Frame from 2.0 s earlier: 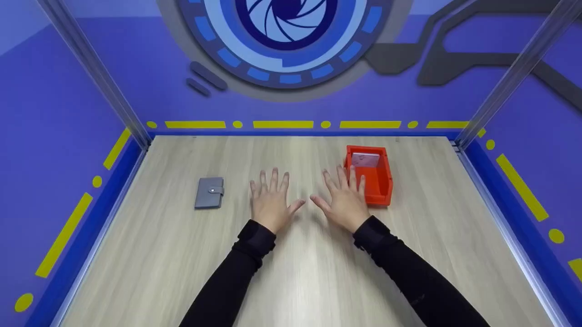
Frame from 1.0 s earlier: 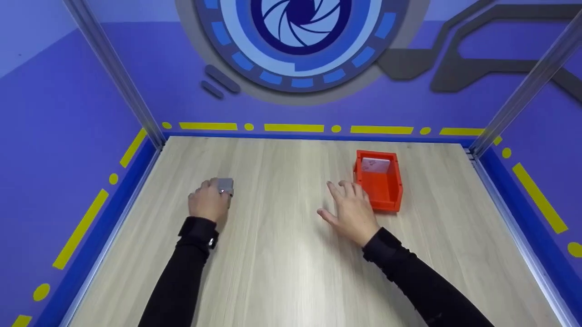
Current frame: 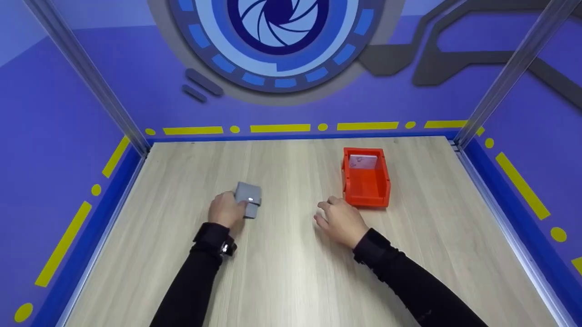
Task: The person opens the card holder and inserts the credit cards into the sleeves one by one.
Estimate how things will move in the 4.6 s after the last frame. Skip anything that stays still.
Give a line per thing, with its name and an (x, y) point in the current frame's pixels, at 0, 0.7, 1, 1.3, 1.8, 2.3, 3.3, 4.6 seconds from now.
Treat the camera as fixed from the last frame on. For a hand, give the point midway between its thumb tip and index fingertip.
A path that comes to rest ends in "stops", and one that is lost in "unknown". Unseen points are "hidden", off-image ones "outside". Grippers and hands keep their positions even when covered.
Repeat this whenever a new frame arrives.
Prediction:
gray card holder: (247, 199) (296, 192) (301, 194) (301, 195) (303, 194) (302, 193) (304, 193) (313, 195)
left hand: (245, 202) (291, 196) (296, 201) (298, 203) (303, 203) (300, 202) (298, 200) (315, 209)
right hand: (320, 214) (311, 206) (311, 206) (310, 205) (315, 203) (314, 201) (323, 192) (323, 200)

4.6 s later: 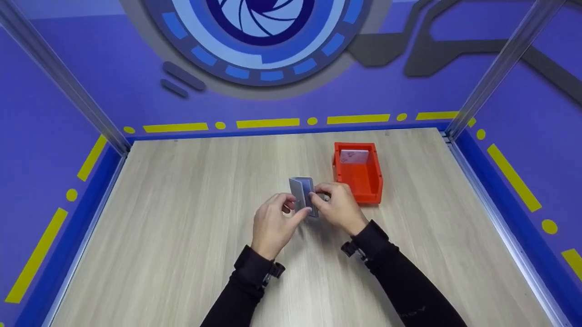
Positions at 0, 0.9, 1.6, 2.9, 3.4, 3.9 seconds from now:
gray card holder: (303, 196) (295, 202) (290, 215) (292, 216) stops
left hand: (305, 208) (275, 206) (268, 222) stops
right hand: (313, 198) (318, 201) (316, 213) (315, 206) (318, 206) (315, 210)

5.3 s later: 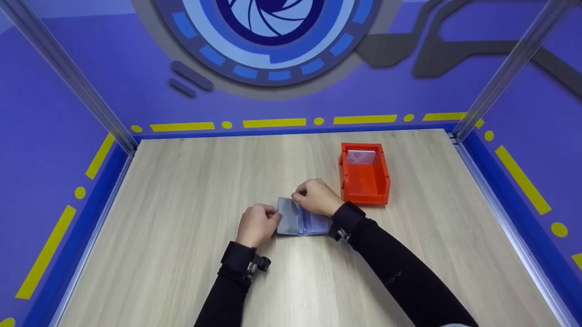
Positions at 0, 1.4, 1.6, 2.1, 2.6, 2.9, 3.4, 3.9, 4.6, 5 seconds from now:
pale pink patterned card: (361, 157) (361, 157) (361, 157) (361, 157) (359, 158) (360, 156) (360, 155) (357, 137) (319, 169) (302, 203)
right hand: (298, 202) (358, 162) (369, 159) (374, 150) (376, 149) (376, 149) (377, 151) (375, 148) (333, 183) (317, 216)

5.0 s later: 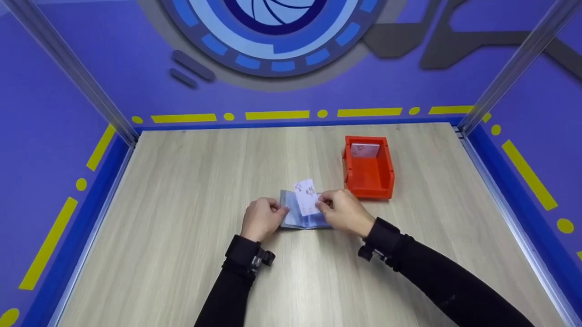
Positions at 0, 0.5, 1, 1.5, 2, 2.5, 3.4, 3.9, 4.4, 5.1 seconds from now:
pale pink patterned card: (306, 197) (313, 208) (312, 208) (310, 208) (307, 207) (305, 207) (296, 209) stops
right hand: (321, 210) (326, 219) (329, 218) (327, 218) (324, 217) (320, 219) (311, 220) (309, 220) (310, 219) (326, 202)

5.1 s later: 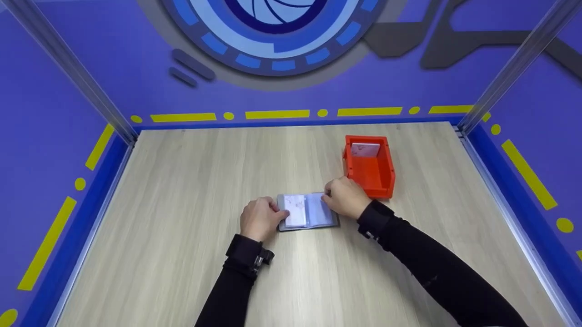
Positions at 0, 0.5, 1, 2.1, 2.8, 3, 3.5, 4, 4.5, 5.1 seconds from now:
right hand: (327, 201) (328, 201) (328, 201) (325, 196) (317, 193) (314, 193) (302, 198) (296, 202) (295, 204) (307, 188)

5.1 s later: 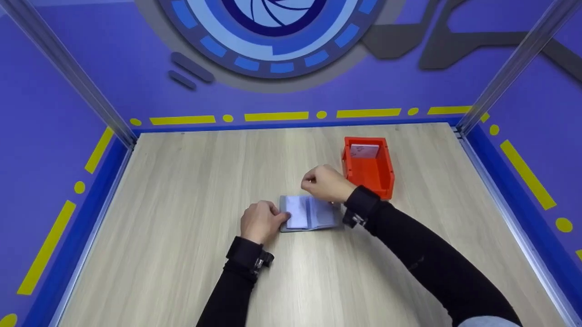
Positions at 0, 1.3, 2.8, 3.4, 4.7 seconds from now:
pale pink patterned card: (365, 152) (365, 152) (367, 145) (350, 140) (315, 205)
right hand: (307, 190) (383, 149) (384, 145) (365, 153) (330, 217)

